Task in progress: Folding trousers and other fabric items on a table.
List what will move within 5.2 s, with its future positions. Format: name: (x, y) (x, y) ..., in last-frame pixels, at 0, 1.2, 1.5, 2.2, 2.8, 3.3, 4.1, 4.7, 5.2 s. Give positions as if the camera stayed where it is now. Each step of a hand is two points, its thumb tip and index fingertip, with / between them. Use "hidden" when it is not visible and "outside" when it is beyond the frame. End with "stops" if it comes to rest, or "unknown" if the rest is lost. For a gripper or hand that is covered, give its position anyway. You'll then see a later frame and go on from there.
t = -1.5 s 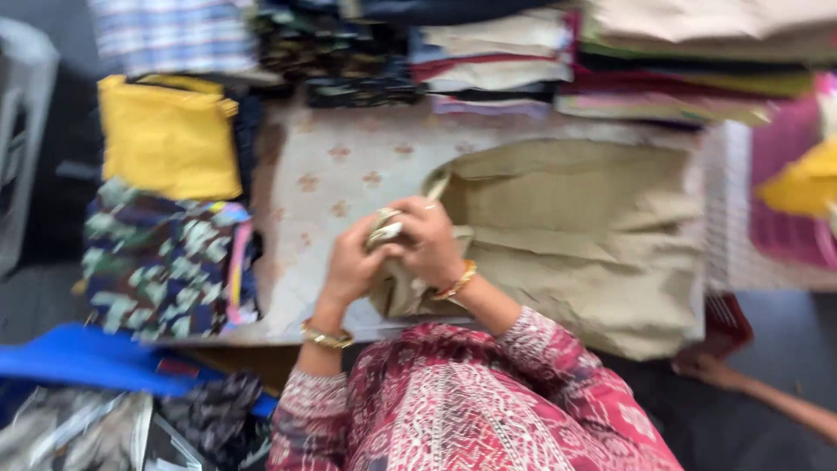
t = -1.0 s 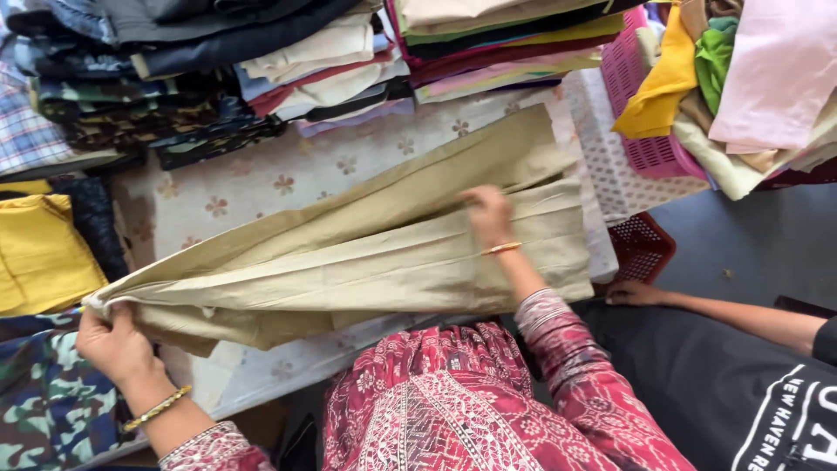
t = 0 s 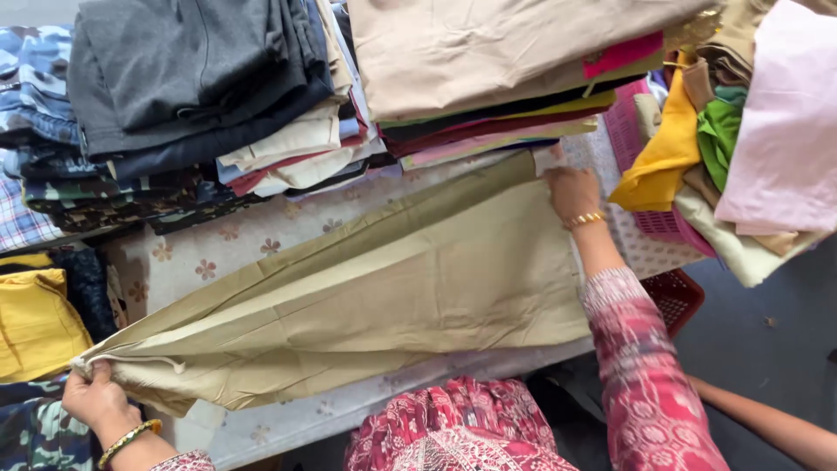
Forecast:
khaki drawstring garment: (373, 288) (348, 312) (350, 312) (350, 319) (348, 318) (346, 318) (353, 317) (359, 301) (356, 240)
left hand: (100, 352)/(98, 348) (113, 351)/(107, 345) (113, 357)/(107, 351) (111, 360)/(106, 355) (114, 362)/(110, 356) (115, 363)/(110, 356) (110, 357)/(107, 351) (80, 333)/(71, 323) (26, 292)/(25, 284)
right hand: (555, 185)/(548, 177) (558, 245)/(563, 235) (551, 261)/(556, 239) (542, 244)/(532, 234) (528, 261)/(532, 235) (528, 248)/(529, 233) (557, 277)/(547, 267) (646, 187)/(643, 197) (765, 164)/(763, 158)

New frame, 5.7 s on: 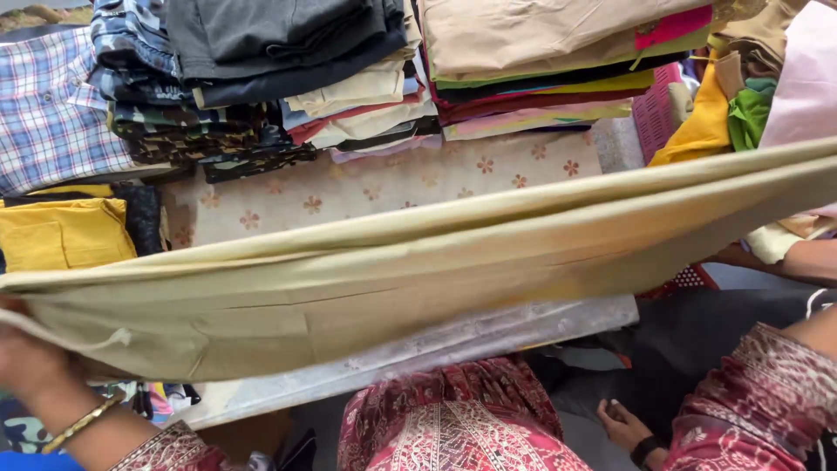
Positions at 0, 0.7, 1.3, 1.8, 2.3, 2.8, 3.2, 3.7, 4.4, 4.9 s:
khaki drawstring garment: (405, 268) (403, 279) (412, 274) (421, 278) (419, 287) (414, 289) (416, 289) (421, 296) (431, 277) (413, 272)
left hand: (16, 301)/(32, 284) (196, 259)/(168, 248) (246, 316)/(214, 300) (231, 323)/(199, 329) (285, 323)/(254, 316) (266, 277)/(244, 257) (317, 257)/(312, 252) (297, 252)/(295, 247) (302, 253)/(293, 253) (358, 320)/(351, 290)
right hand: (811, 163)/(805, 155) (569, 179)/(573, 155) (590, 270)/(619, 253) (591, 299)/(612, 299) (556, 277)/(574, 258) (544, 225)/(555, 202) (557, 180)/(551, 169) (564, 180)/(569, 174) (480, 199)/(481, 197) (438, 263)/(436, 232)

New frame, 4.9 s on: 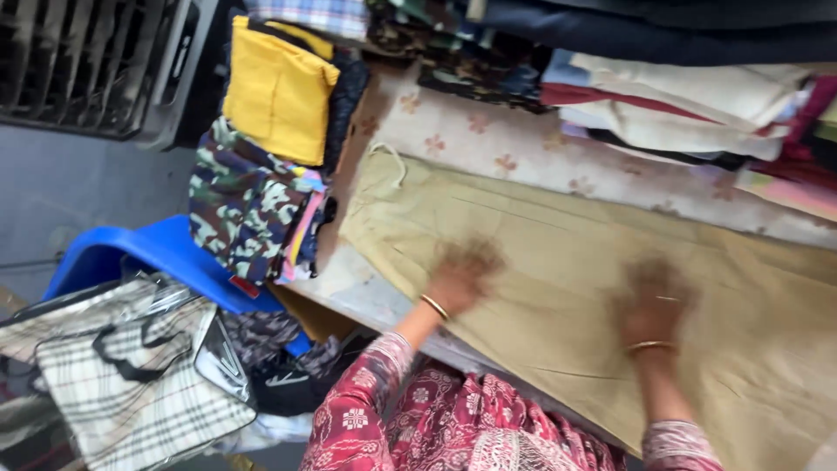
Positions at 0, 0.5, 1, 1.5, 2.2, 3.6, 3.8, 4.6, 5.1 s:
khaki drawstring garment: (575, 288) (606, 298) (589, 297) (582, 306) (606, 313) (579, 335) (575, 329) (623, 305) (634, 292)
left hand: (488, 292)/(499, 259) (508, 305)/(517, 273) (460, 253)/(454, 222) (480, 220)/(474, 186) (480, 191)/(478, 163) (403, 194)/(413, 185) (398, 198)/(409, 193) (616, 288)/(635, 258) (614, 261)/(622, 228)
right hand: (609, 298)/(634, 265) (564, 306)/(582, 275) (653, 315)/(675, 298) (743, 345)/(806, 340) outside outside (830, 413)/outside (674, 323)/(702, 294) (801, 349)/outside

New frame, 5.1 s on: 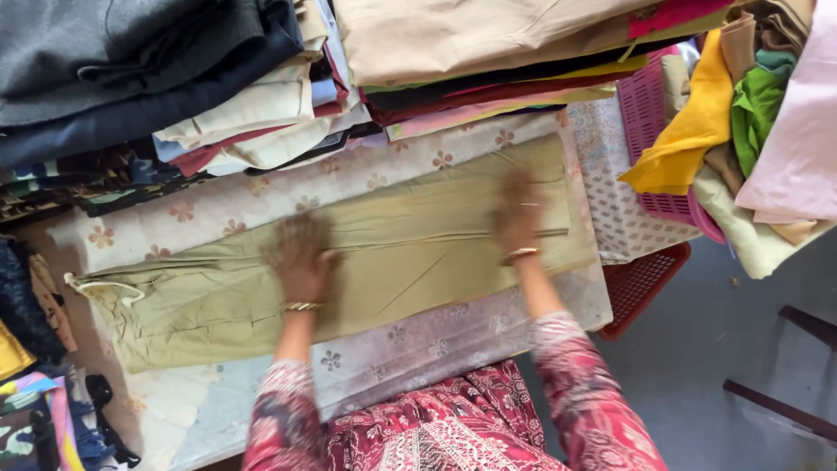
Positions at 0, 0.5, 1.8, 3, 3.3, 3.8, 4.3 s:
khaki drawstring garment: (366, 262) (364, 268) (365, 272) (358, 264) (364, 253) (327, 271) (306, 272)
left hand: (333, 252)/(318, 224) (267, 262)/(233, 240) (269, 297)/(273, 268) (169, 331)/(134, 321) (132, 335)/(75, 339) (102, 347)/(81, 328) (97, 336)/(63, 333)
right hand: (493, 210)/(503, 178) (512, 191)/(529, 158) (563, 233)/(549, 220) (492, 183)/(503, 145) (324, 258)/(300, 243) (179, 354)/(135, 345) (170, 347)/(135, 345)

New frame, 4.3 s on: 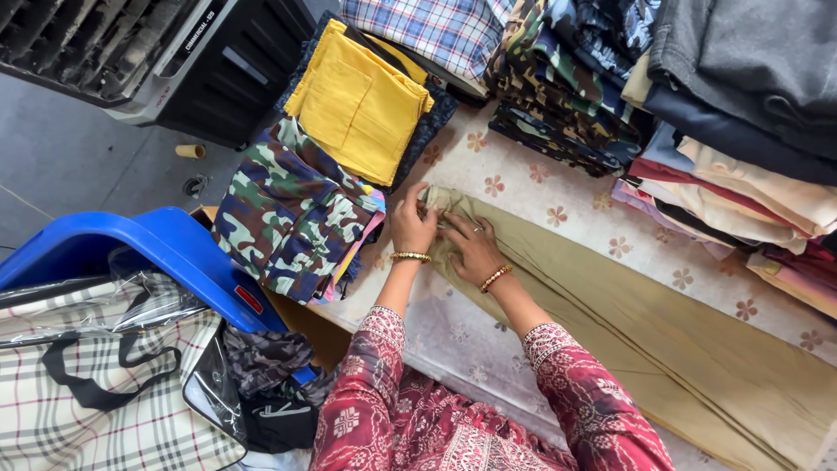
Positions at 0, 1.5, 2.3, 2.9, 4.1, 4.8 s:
khaki drawstring garment: (634, 327) (615, 341) (624, 361) (642, 370) (640, 374) (647, 368)
left hand: (435, 207)/(425, 185) (436, 219)/(413, 208) (466, 244)/(444, 220) (504, 287)/(517, 275) (498, 257)/(495, 243) (442, 325)/(460, 303)
right hand: (452, 257)/(440, 234) (583, 343)/(603, 315) (493, 313)/(501, 283) (521, 282)/(523, 272) (518, 302)/(532, 276) (523, 288)/(564, 260)

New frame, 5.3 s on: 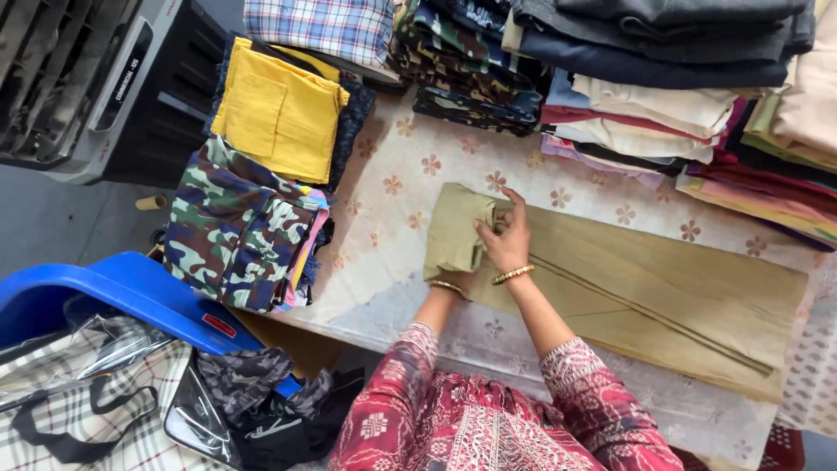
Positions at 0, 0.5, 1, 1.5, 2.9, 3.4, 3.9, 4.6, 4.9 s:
khaki drawstring garment: (615, 288) (617, 290) (608, 292) (607, 297) (701, 311) (713, 317) (649, 307) (669, 309) (659, 311)
left hand: (490, 251)/(483, 229) (463, 293)/(464, 277) (479, 250)/(473, 214) (437, 244)/(422, 218) (648, 297)/(646, 264) (651, 298)/(647, 263) (565, 265)/(557, 238) (642, 283)/(659, 269) (664, 430)/(695, 422)
right hand: (476, 223)/(502, 189) (480, 227)/(500, 205) (470, 243)/(479, 210) (472, 254)/(482, 222) (755, 325)/(754, 316) (781, 344)/(800, 349) (732, 338)/(756, 349) (722, 382)/(757, 359) (725, 375)/(767, 357)

